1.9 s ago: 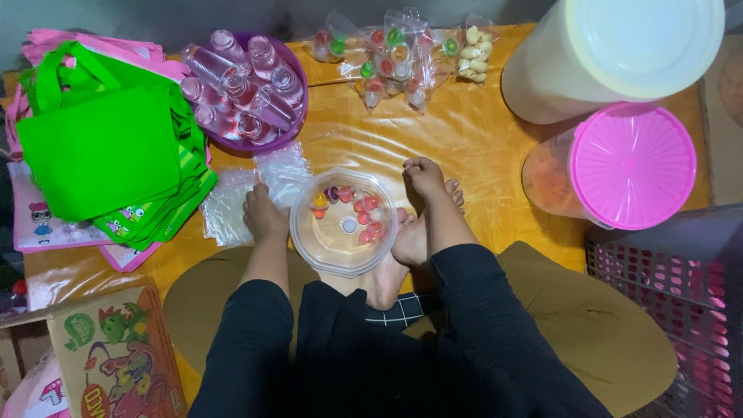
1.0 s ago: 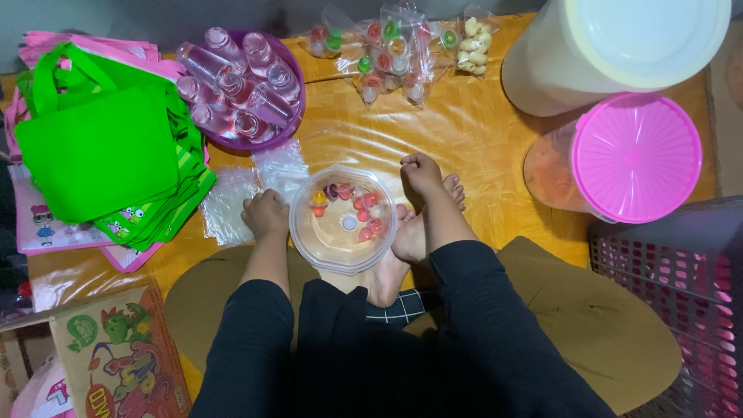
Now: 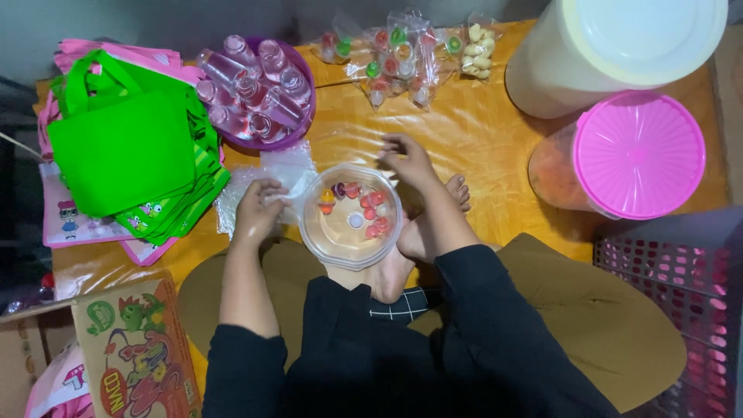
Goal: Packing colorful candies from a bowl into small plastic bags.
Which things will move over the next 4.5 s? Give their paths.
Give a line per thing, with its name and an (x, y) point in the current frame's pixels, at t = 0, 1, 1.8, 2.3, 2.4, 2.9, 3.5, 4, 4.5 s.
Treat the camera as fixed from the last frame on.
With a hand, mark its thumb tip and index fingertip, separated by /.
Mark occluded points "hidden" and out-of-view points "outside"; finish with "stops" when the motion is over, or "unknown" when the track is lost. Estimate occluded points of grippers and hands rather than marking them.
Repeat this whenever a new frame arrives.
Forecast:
small clear plastic bag: (290, 187) (316, 207) (322, 211) (314, 206) (314, 206) (300, 258) (267, 223) (302, 228) (282, 219)
pale pink jelly candy: hidden hidden hidden hidden hidden hidden (349, 214) (306, 193) (281, 215)
red jelly candy: (373, 231) hidden hidden hidden hidden hidden hidden hidden (359, 254)
left hand: (283, 203)/(277, 184) (304, 213)/(297, 217) (302, 208)/(300, 206) (294, 208)/(282, 215) (295, 208)/(276, 221) (324, 261)/(333, 229) (282, 214)/(266, 193) (329, 238)/(303, 203) (307, 227)/(285, 201)
right hand: (380, 153)/(385, 134) (331, 191)/(334, 182) (331, 196)/(329, 194) (338, 185)/(339, 186) (334, 186)/(336, 186) (329, 255)/(319, 253) (345, 222)/(347, 219) (310, 205)/(306, 179) (357, 259)/(356, 253)

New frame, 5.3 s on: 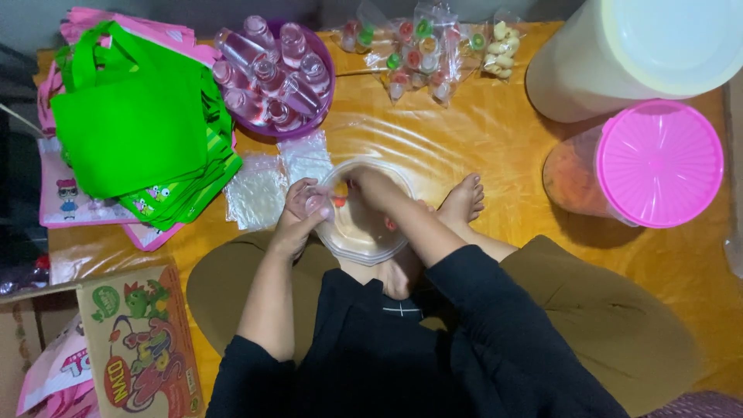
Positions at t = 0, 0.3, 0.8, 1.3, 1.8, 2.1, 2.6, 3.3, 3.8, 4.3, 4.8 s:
small clear plastic bag: (313, 206) (319, 210) (323, 211) (322, 212) (326, 212) (334, 216) (343, 208) (337, 212) (334, 202) (334, 209) (348, 202)
orange jelly candy: (340, 189) (343, 194) (334, 203) (321, 215) (324, 216) hidden hidden hidden hidden hidden (343, 203)
purple jelly candy: (359, 182) (359, 182) (359, 182) (354, 179) (349, 176) (349, 188) (349, 207) (343, 214) (341, 200) (349, 199) (357, 198)
left hand: (329, 211)/(313, 181) (316, 202)/(310, 176) (311, 202)/(317, 177) (336, 224)/(330, 192) (341, 228)/(336, 193) (342, 239)/(341, 200) (350, 231)/(336, 214) (338, 209)/(333, 200) (316, 195)/(312, 193) (325, 199)/(322, 195) (310, 187)/(316, 189)
right hand: (351, 189)/(343, 181) (353, 210)/(339, 202) (359, 213)/(353, 207) (348, 160)/(343, 151) (348, 182)/(345, 166) (339, 224)/(329, 215) (348, 203)/(343, 194) (348, 206)/(351, 206) (347, 192)/(350, 186) (334, 203)/(339, 197) (358, 179)/(365, 176)

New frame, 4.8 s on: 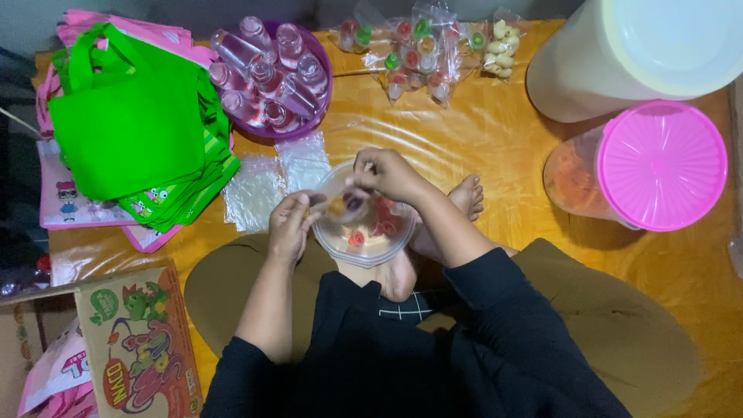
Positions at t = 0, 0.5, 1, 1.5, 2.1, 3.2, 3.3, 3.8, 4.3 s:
small clear plastic bag: (342, 206) (367, 60) stops
small clear plastic bag: hidden hidden (291, 170) (329, 211) (318, 204) (312, 224) (317, 225) (322, 217) (325, 217)
purple jelly candy: (352, 202) (374, 54) stops
red jelly candy: hidden hidden hidden hidden hidden (382, 222) (382, 223) (321, 222) (324, 224)
pale pink jelly candy: hidden (375, 187) (375, 187) (375, 187) (375, 187) (375, 187) (375, 187) (354, 178) (354, 179)
left hand: (304, 191)/(311, 193) (301, 200)/(282, 179) (285, 176)/(277, 156) (320, 218)/(321, 213) (310, 206)/(297, 223) (329, 220)/(317, 182) (333, 225)/(323, 190) (345, 228)/(329, 199) (348, 233)/(334, 198)
right hand: (353, 182)/(359, 179) (402, 121)/(401, 105) (360, 156)/(359, 127) (338, 199)/(343, 194) (346, 182)/(344, 157) (380, 239)/(386, 231) (384, 239)/(385, 230) (354, 173)/(346, 164) (347, 190)/(343, 169)

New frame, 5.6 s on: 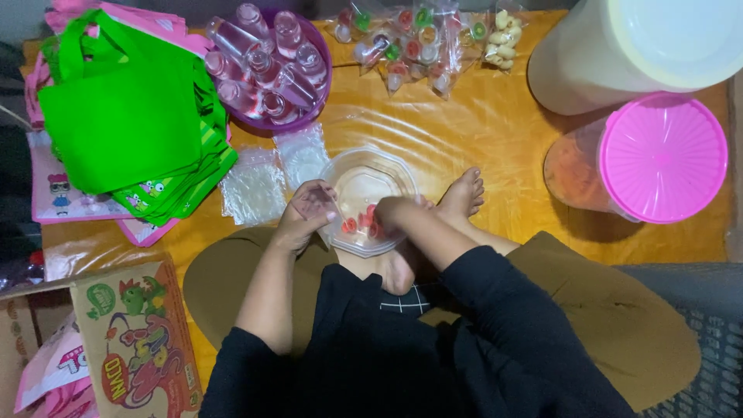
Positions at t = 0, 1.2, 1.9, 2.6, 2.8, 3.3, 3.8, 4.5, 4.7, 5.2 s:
small clear plastic bag: (318, 209) (335, 203) (332, 197) (329, 195) (340, 199) outside stops
small clear plastic bag: hidden hidden hidden hidden hidden (299, 148) (303, 149) (334, 193) (336, 186) (340, 190)
red jelly candy: (380, 218) (342, 202) (343, 199) (340, 198) (352, 200) hidden hidden hidden hidden hidden
left hand: (336, 218)/(325, 187) (347, 212)/(335, 197) (319, 185)/(316, 182) (311, 182)/(313, 182) (311, 192)/(316, 192) (311, 176)/(290, 157) (293, 167)/(295, 163) (318, 193)/(319, 183) (318, 186)/(316, 196) (324, 189)/(315, 193)
right hand: (391, 234)/(384, 228) (346, 195)/(343, 189) (350, 190)/(350, 180) (358, 186)/(364, 179) (368, 183)/(372, 184) (399, 110)/(395, 92) (367, 165)/(362, 157) (349, 181)/(348, 177) (352, 178)/(361, 185) (360, 176)/(360, 177)

